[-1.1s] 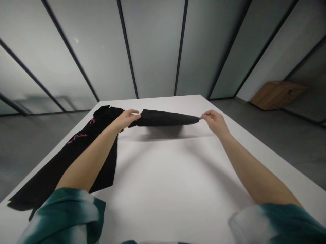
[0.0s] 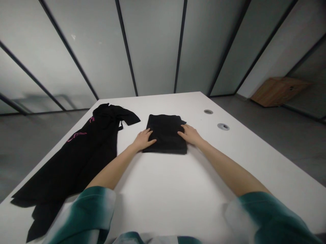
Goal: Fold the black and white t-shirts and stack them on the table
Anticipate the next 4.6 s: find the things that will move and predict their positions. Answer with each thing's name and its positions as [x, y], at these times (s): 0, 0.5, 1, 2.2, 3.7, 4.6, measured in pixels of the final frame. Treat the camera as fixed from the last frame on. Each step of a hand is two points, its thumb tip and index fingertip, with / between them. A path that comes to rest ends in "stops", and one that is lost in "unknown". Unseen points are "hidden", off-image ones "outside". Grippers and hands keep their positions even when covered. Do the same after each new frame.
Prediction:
plain black t-shirt: [166, 134] [165, 134] [163, 128] [162, 141] [201, 119] [220, 120]
left hand: [155, 140]/[152, 132] [156, 143]/[153, 140] [156, 144]/[155, 138] [145, 130]/[146, 128] [145, 134]/[142, 127] [145, 137]/[145, 134]
right hand: [177, 132]/[178, 127] [179, 131]/[178, 130] [170, 141]/[171, 136] [178, 134]/[176, 132] [193, 128]/[194, 123] [179, 132]/[177, 128]

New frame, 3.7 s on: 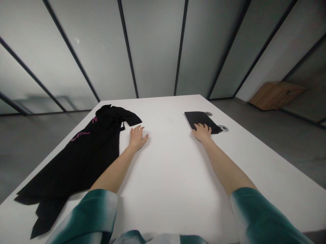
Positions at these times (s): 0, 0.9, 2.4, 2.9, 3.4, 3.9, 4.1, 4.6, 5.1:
plain black t-shirt: [201, 121] [219, 121] stops
black t-shirt with pink lettering: [83, 150] [83, 150] [79, 149] [119, 145] [160, 142] [164, 137] [164, 137] [163, 136] [165, 134]
left hand: [146, 135]/[143, 128] [146, 138]/[147, 134] [112, 126]/[109, 125] unknown
right hand: [193, 130]/[194, 125] [179, 133]/[177, 129] [178, 135]/[177, 132] [178, 135]/[177, 132] unknown

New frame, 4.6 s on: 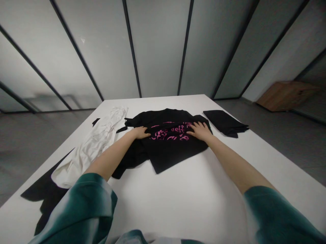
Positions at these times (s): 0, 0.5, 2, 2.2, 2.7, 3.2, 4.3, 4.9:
black t-shirt with pink lettering: [166, 137] [169, 135] [166, 148] [166, 149] [167, 151] stops
left hand: [151, 134]/[148, 128] [149, 146]/[150, 142] [155, 140]/[157, 138] [153, 142]/[155, 143] [153, 135]/[152, 136] [153, 137]/[152, 138] [161, 145]/[160, 144] [154, 138]/[152, 133]
right hand: [187, 131]/[189, 125] [173, 147]/[171, 143] [180, 140]/[181, 137] [183, 141]/[182, 142] [198, 125]/[202, 126] [216, 114]/[217, 112] [208, 136]/[205, 137] [227, 118]/[230, 115]

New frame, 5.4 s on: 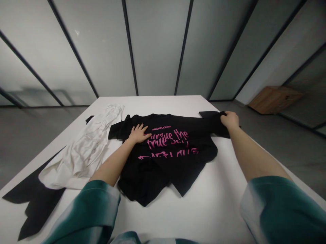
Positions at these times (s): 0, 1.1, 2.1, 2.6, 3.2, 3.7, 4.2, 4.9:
left hand: [151, 134]/[147, 126] [153, 131]/[148, 123] [137, 125]/[138, 124] [118, 128]/[115, 127] [112, 119]/[113, 117] [142, 124]/[141, 121] [134, 139]/[134, 134] [137, 133]/[136, 128]
right hand: [221, 116]/[220, 115] [197, 119]/[199, 118] [184, 132]/[184, 129] [184, 132]/[184, 130] [184, 132]/[184, 130] [184, 133]/[184, 130] [188, 130]/[188, 127] [195, 127]/[196, 129]

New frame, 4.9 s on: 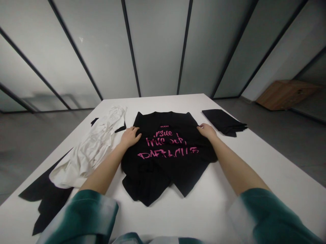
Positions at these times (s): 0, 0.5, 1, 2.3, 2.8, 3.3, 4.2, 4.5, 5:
black t-shirt with pink lettering: [166, 148] [166, 148] [168, 147] [166, 148] [165, 149] [166, 143] stops
left hand: [140, 134]/[139, 129] [141, 136]/[141, 131] [174, 132]/[177, 125] [136, 132]/[130, 135] [140, 125]/[139, 122] [139, 99]/[136, 99] [143, 151]/[138, 152] [135, 139]/[135, 137] [132, 150]/[126, 150]
right hand: [198, 127]/[199, 128] [189, 128]/[189, 127] [187, 133]/[190, 135] [196, 130]/[201, 132] [192, 125]/[192, 122] [188, 101]/[191, 97] [192, 149]/[199, 150] [202, 140]/[201, 138] [208, 147]/[211, 149]

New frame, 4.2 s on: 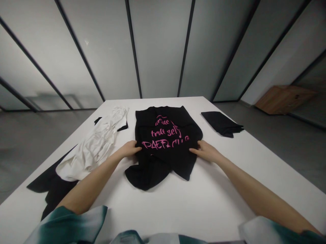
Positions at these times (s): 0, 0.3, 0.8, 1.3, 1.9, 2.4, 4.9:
black t-shirt with pink lettering: [165, 140] [165, 141] [166, 140] [165, 138] [165, 141] [168, 136] [166, 132]
left hand: [143, 149]/[139, 150] [136, 137]/[137, 135] [133, 147]/[127, 148] [141, 179]/[143, 152] [125, 164]/[136, 158] [122, 131]/[123, 131] unknown
right hand: [190, 148]/[197, 150] [200, 140]/[199, 138] [206, 146]/[209, 148] [201, 155]/[196, 147] [232, 147]/[229, 148] [220, 125]/[215, 123] [192, 117]/[194, 112]

